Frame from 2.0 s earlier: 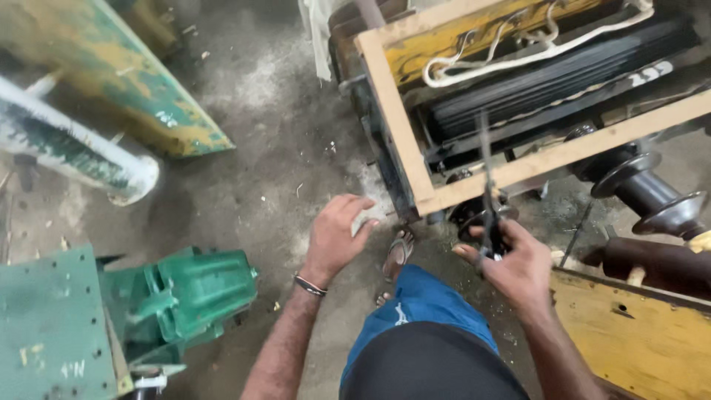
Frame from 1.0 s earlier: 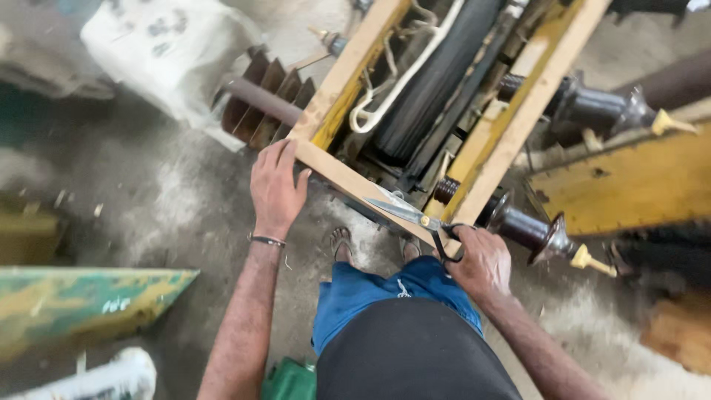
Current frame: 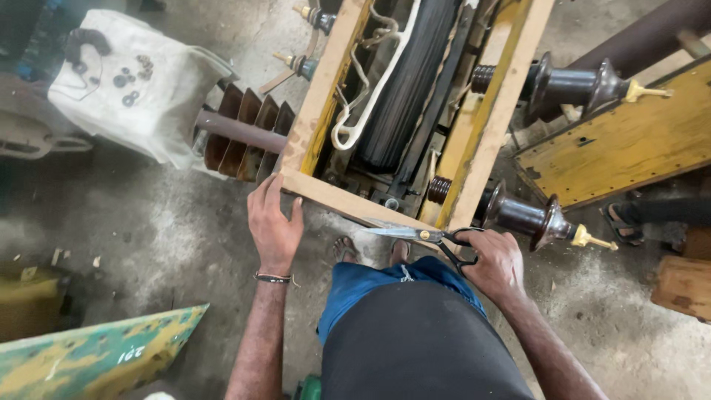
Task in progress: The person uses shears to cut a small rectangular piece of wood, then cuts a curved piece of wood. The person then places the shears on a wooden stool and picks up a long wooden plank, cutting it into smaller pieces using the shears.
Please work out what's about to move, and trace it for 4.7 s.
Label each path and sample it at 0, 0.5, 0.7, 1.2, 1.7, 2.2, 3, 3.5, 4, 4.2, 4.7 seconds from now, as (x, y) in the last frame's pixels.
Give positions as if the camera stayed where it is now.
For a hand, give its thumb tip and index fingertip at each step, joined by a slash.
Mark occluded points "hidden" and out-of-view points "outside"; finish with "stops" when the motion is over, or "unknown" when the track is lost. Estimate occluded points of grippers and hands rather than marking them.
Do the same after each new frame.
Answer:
black-handled metal shears: (425, 236) (423, 236) (424, 236) (427, 234) (427, 232) (425, 236) (433, 247) (461, 266) (486, 283) (464, 252) (372, 209)
left hand: (298, 202)/(279, 175) (303, 166)/(279, 151) (301, 166)/(282, 155) (276, 189)/(259, 164) (272, 190)/(262, 167) (349, 42)/(329, 26) (378, 6)/outside outside outside (329, 8)/outside (271, 196)/(257, 184)

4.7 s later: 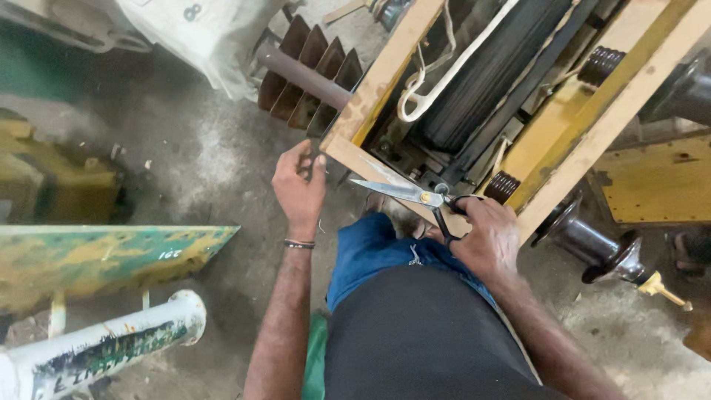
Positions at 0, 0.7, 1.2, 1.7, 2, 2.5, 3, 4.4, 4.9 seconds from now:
black-handled metal shears: (425, 198) (449, 200) (654, 278) (629, 226) (667, 269) (608, 218) (611, 201) (362, 166) (360, 165)
short tan cork strip: (396, 187) (398, 189) (603, 182) (562, 189) (599, 193) (561, 181) (556, 166) stops
long stained tan cork strip: (387, 64) (387, 64) (379, 81) (380, 74) (386, 67) (384, 72) (381, 83) (385, 83) (381, 87)
left hand: (321, 158)/(309, 142) (329, 157)/(319, 132) (338, 154)/(320, 134) (340, 154)/(324, 133) (340, 153)/(324, 132) (336, 152)/(320, 130) (338, 156)/(318, 133) (337, 151)/(340, 154) (329, 146)/(339, 149)
right hand: (429, 234)/(455, 211) (443, 229)/(463, 219) (582, 245)/(622, 261) (545, 219)/(567, 232) (572, 225)/(600, 245) (535, 216)/(554, 233) (559, 220)/(555, 233) (371, 198)/(386, 214) (370, 197)/(386, 214)

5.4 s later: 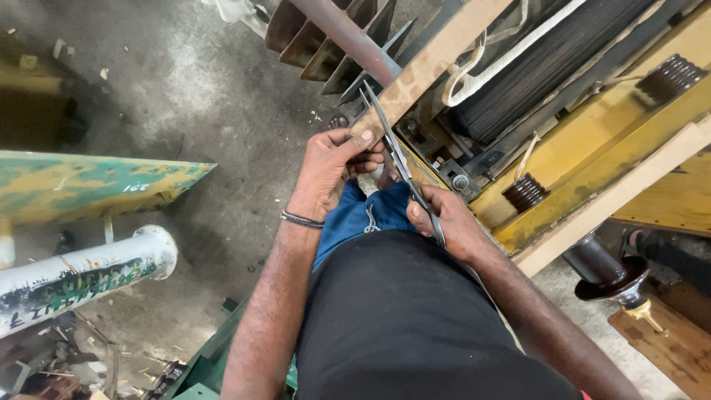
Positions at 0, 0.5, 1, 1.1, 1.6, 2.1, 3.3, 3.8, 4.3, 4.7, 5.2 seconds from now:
black-handled metal shears: (400, 163) (399, 161) (396, 164) (399, 166) (396, 164) (396, 162) (395, 163) (395, 164) (394, 158) (396, 158) (437, 179)
left hand: (367, 134)/(374, 139) (368, 133)/(374, 139) (356, 134)/(358, 133) (358, 136)/(358, 133) (356, 134)/(357, 136) (363, 134)/(364, 138) stops
right hand: (415, 209)/(417, 218) (411, 205)/(412, 216) (407, 215)/(414, 219) (407, 215)/(414, 219) (407, 217)/(412, 219) (410, 212)/(412, 217) (404, 214)/(414, 221) (406, 213)/(413, 221) (409, 207)/(415, 219) (405, 204)/(415, 217) (469, 226)/(475, 228)

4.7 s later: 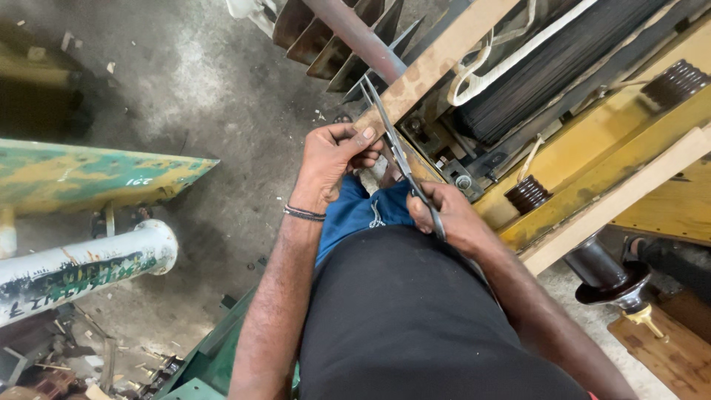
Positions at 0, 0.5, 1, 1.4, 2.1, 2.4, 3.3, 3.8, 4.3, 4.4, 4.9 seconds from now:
black-handled metal shears: (399, 156) (439, 177) (418, 162) (413, 158) (415, 159) (411, 157) (422, 171) (412, 157) (408, 155) stops
long stained tan cork strip: (433, 62) (427, 66) (429, 68) (428, 69) (422, 77) (421, 78) (452, 50) outside (443, 52) (433, 59) (429, 69)
left hand: (369, 131)/(372, 135) (364, 131)/(367, 137) (369, 138)/(372, 143) (369, 139)/(372, 143) (368, 141)/(369, 144) (370, 142)/(370, 146) (369, 148)/(373, 151) (357, 147)/(359, 151) (370, 140)/(372, 143) (369, 141)/(372, 141) (374, 141)/(374, 146)
right hand: (407, 201)/(417, 215) (470, 224)/(476, 227) (449, 211)/(454, 203) (442, 208)/(444, 188) (442, 206)/(446, 179) (438, 215)/(456, 191) (438, 208)/(443, 180) (435, 208)/(458, 194) (438, 204)/(453, 173) (434, 203)/(450, 164) (442, 201)/(451, 193)

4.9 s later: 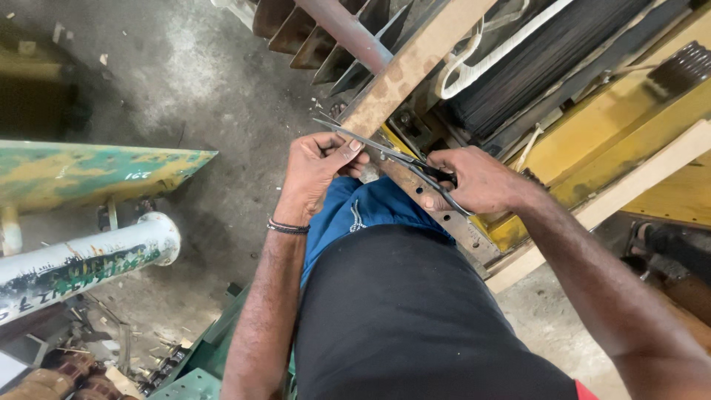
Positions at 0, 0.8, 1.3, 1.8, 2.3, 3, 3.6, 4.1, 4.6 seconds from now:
black-handled metal shears: (393, 156) (394, 153) (395, 154) (395, 154) (400, 156) (447, 187) (439, 139) (427, 130) (430, 131)
long stained tan cork strip: (413, 64) (410, 65) (412, 63) (414, 61) (415, 60) (415, 55) (436, 48) (418, 65) (423, 56)
left hand: (357, 142)/(358, 147) (355, 143)/(360, 144) (358, 143)/(363, 146) (355, 141)/(360, 142) (355, 141)/(360, 144) (346, 136)/(338, 116) (351, 130)/(360, 120) (343, 131)/(365, 116) (355, 128)/(378, 117)
right hand: (428, 205)/(442, 191) (417, 200)/(442, 192) (429, 200)/(447, 190) (423, 201)/(431, 181) (436, 197)/(448, 194) (488, 237)/(481, 233) (402, 208)/(420, 196) (355, 153)/(373, 156) (361, 150)/(376, 157)

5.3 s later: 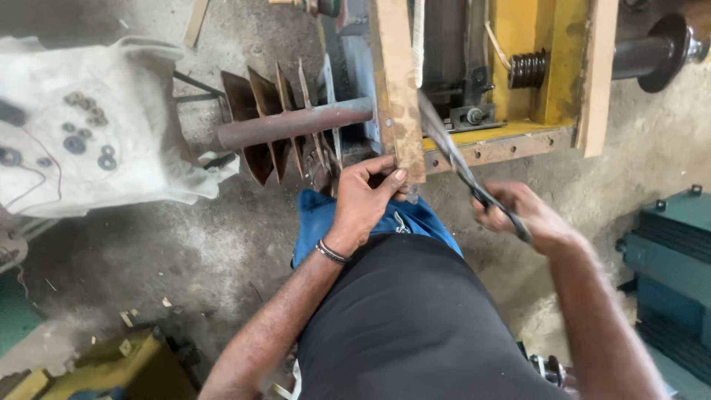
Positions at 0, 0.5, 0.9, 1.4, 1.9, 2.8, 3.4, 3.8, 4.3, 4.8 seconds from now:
black-handled metal shears: (467, 176) (510, 176) (469, 162) (462, 155) (456, 154) (448, 160) (509, 122) (453, 117) (463, 122) (462, 235)
long stained tan cork strip: (400, 82) (390, 78) (401, 97) (401, 99) (400, 106) (399, 108) (404, 88) (407, 85) (404, 83) (410, 78)
left hand: (403, 171)/(407, 161) (391, 176)/(383, 160) (409, 181)/(397, 170) (407, 184)/(395, 182) (404, 182)/(394, 196) (406, 183)/(387, 200) (405, 174)/(405, 166) (413, 169)/(413, 169) (411, 168)/(412, 164) (417, 165)/(418, 161)
right hand: (480, 217)/(477, 212) (553, 216)/(554, 195) (529, 181)/(523, 169) (520, 173)/(515, 153) (519, 170)/(515, 147) (512, 170)/(506, 149) (552, 167)/(538, 146) (430, 182)/(439, 171) (428, 174)/(438, 172) (446, 283)/(478, 294)

